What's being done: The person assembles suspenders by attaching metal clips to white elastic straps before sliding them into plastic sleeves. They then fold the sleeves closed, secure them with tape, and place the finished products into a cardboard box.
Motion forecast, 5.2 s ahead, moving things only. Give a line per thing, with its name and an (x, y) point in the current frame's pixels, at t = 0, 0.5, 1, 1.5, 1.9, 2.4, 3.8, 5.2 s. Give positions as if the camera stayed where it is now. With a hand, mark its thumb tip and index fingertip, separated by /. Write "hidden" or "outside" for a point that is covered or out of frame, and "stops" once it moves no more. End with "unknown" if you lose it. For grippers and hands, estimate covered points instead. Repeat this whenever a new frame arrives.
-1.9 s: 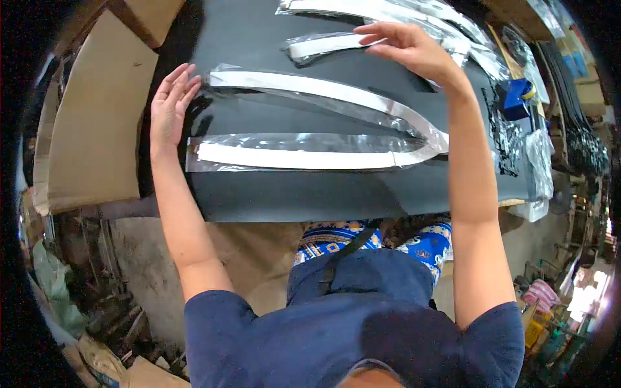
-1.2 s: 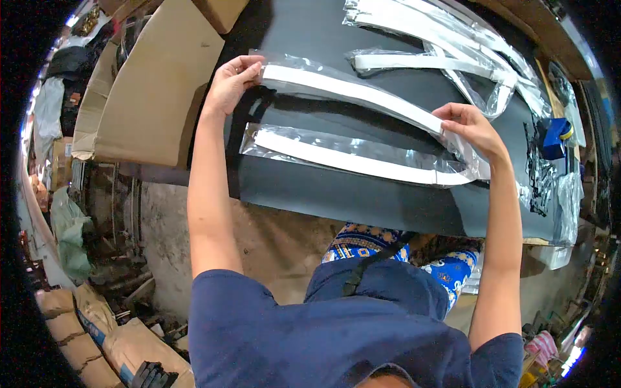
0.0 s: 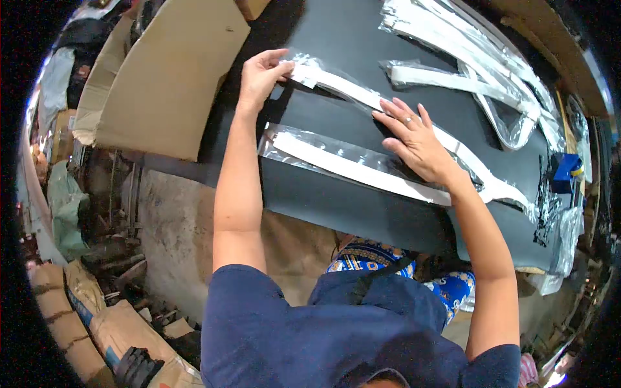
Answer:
white Y-shaped suspenders in clear plastic sleeves: (442, 138) (425, 128) (417, 124) (421, 126) (420, 128) (425, 128) (451, 140) (384, 94)
left hand: (294, 63)/(288, 53) (317, 89)/(311, 66) (308, 75)/(305, 71) (312, 78)/(313, 75) (314, 77)/(313, 72) (311, 78)/(321, 69) (317, 69)/(319, 63) (312, 54)/(320, 52)
right hand: (383, 143)/(378, 113) (333, 87)/(332, 74) (325, 91)/(330, 72) (332, 91)/(333, 80) (333, 94)/(331, 86) (337, 95)/(332, 86) (333, 69)/(342, 65) (322, 47)/(323, 46)

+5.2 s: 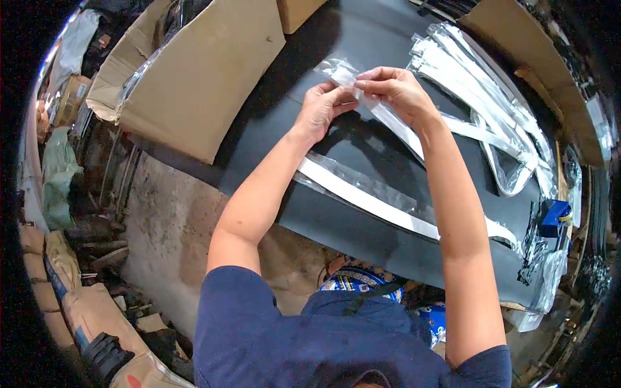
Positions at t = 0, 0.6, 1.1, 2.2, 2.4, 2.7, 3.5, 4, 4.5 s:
white Y-shaped suspenders in clear plastic sleeves: (408, 136) (410, 139) (419, 151) (394, 145) (392, 146) (392, 147) (391, 147) (399, 150) (403, 150)
left hand: (347, 84)/(353, 84) (344, 83)/(351, 85) (348, 77)/(332, 47) (301, 54)/(315, 55) (304, 55)/(316, 57) (303, 55)/(315, 56) (285, 54)/(282, 54) (255, 54)/(261, 55) (258, 60)/(266, 58)
right hand: (360, 81)/(359, 80) (360, 90)/(363, 84) (359, 53)/(361, 35) (277, 22)/(288, 9) (278, 27)/(288, 19) (273, 32)/(285, 21) (278, 40)/(294, 33) (357, 0)/(349, 18) (354, 115)/(354, 73)

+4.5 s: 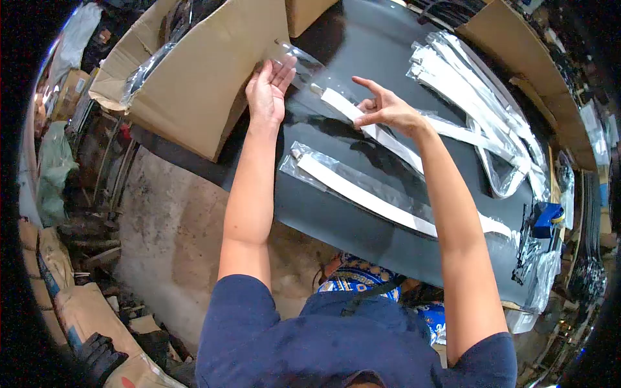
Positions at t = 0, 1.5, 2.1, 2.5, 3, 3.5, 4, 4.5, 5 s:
white Y-shaped suspenders in clear plastic sleeves: (403, 152) (459, 201) (438, 182) (429, 173) (405, 167) (445, 188) (438, 183) stops
left hand: (266, 61)/(273, 60) (343, 88)/(337, 72) (394, 176)/(403, 147) (332, 113)/(325, 87) (323, 108)/(328, 91) (319, 110)/(325, 91) (316, 110)/(317, 92) (331, 100)/(330, 95) (322, 81)/(321, 74)
right hand: (357, 118)/(357, 78) (485, 232)/(505, 207) (458, 222)/(477, 193) (466, 216)/(479, 188) (361, 119)/(372, 81) (327, 111)/(344, 74) (327, 112)/(341, 75) (332, 104)/(351, 66) (336, 108)/(363, 62)

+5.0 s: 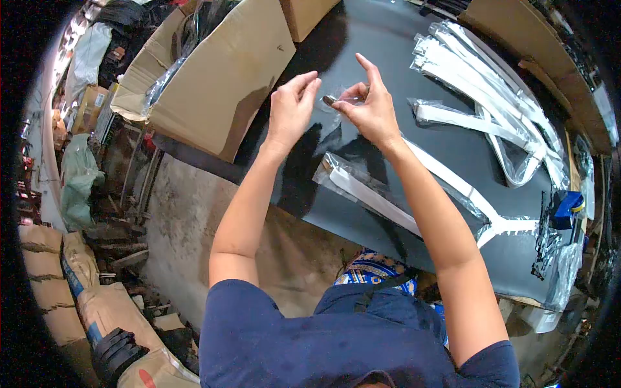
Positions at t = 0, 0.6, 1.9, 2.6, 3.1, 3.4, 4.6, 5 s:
white Y-shaped suspenders in clear plastic sleeves: (441, 172) (445, 176) (397, 159) (458, 188) (455, 187) (406, 157) stops
left hand: (321, 81)/(321, 75) (340, 87)/(337, 87) (323, 84)/(323, 71) (322, 103)/(320, 69) (338, 103)/(328, 83) (332, 103)/(331, 99) (317, 100)/(321, 98) (320, 103)/(319, 92)
right hand: (337, 104)/(358, 59) (341, 110)/(360, 57) (347, 114)/(355, 64) (347, 103)/(361, 57) (343, 106)/(355, 60) (341, 111)/(348, 63) (354, 129)/(348, 99) (355, 130)/(352, 98)

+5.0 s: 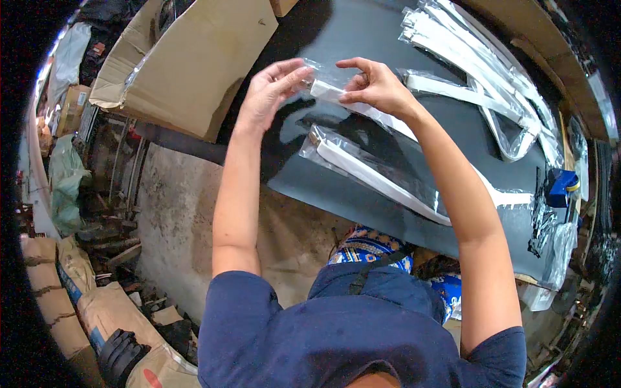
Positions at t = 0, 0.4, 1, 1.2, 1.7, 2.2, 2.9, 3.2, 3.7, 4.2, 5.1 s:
white Y-shaped suspenders in clear plastic sleeves: (403, 127) (440, 145) (441, 145) (445, 149) (455, 160) (445, 161) (435, 142) (418, 143) (401, 136) stops
piece of clear tape: hidden hidden hidden hidden hidden hidden (458, 99) (337, 88) (324, 91) (326, 92) (332, 101)
left hand: (304, 73)/(303, 63) (325, 101)/(336, 76) (325, 101)/(327, 96) (321, 108)/(325, 106) (321, 105)/(328, 102) (320, 107)/(327, 103) stops
right hand: (342, 100)/(338, 68) (343, 101)/(342, 48) (348, 102)/(332, 64) (357, 115)/(353, 73) (577, 180)/(576, 183) (570, 194)/(563, 195) (471, 104)/(470, 105) (351, 87)/(360, 84) (335, 93)/(345, 89) (339, 90)/(348, 87) (338, 100)/(346, 97)

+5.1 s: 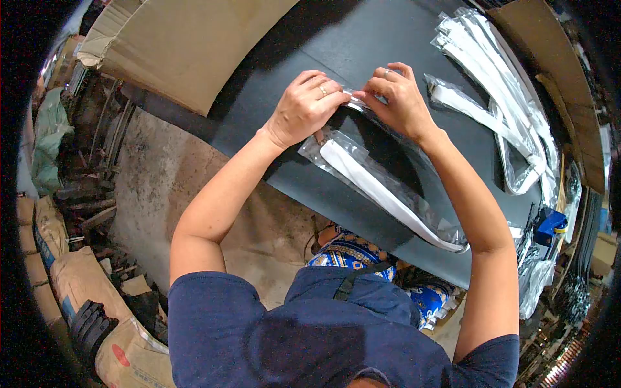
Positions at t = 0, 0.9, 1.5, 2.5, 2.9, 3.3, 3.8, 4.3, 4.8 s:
white Y-shaped suspenders in clear plastic sleeves: (417, 153) (423, 167) (452, 162) (451, 181) (448, 179) (446, 178) (450, 180) (452, 162) (435, 145)
piece of clear tape: hidden hidden hidden hidden hidden (550, 238) (547, 239) (507, 190) (342, 79)
right hand: (359, 95)/(368, 93) (367, 114)/(366, 104) (365, 111)/(357, 104) (553, 235)/(547, 238) (555, 234)/(551, 235) (554, 240)/(550, 240) (546, 236)/(544, 234) (530, 166)/(536, 145) (364, 89)/(358, 71)

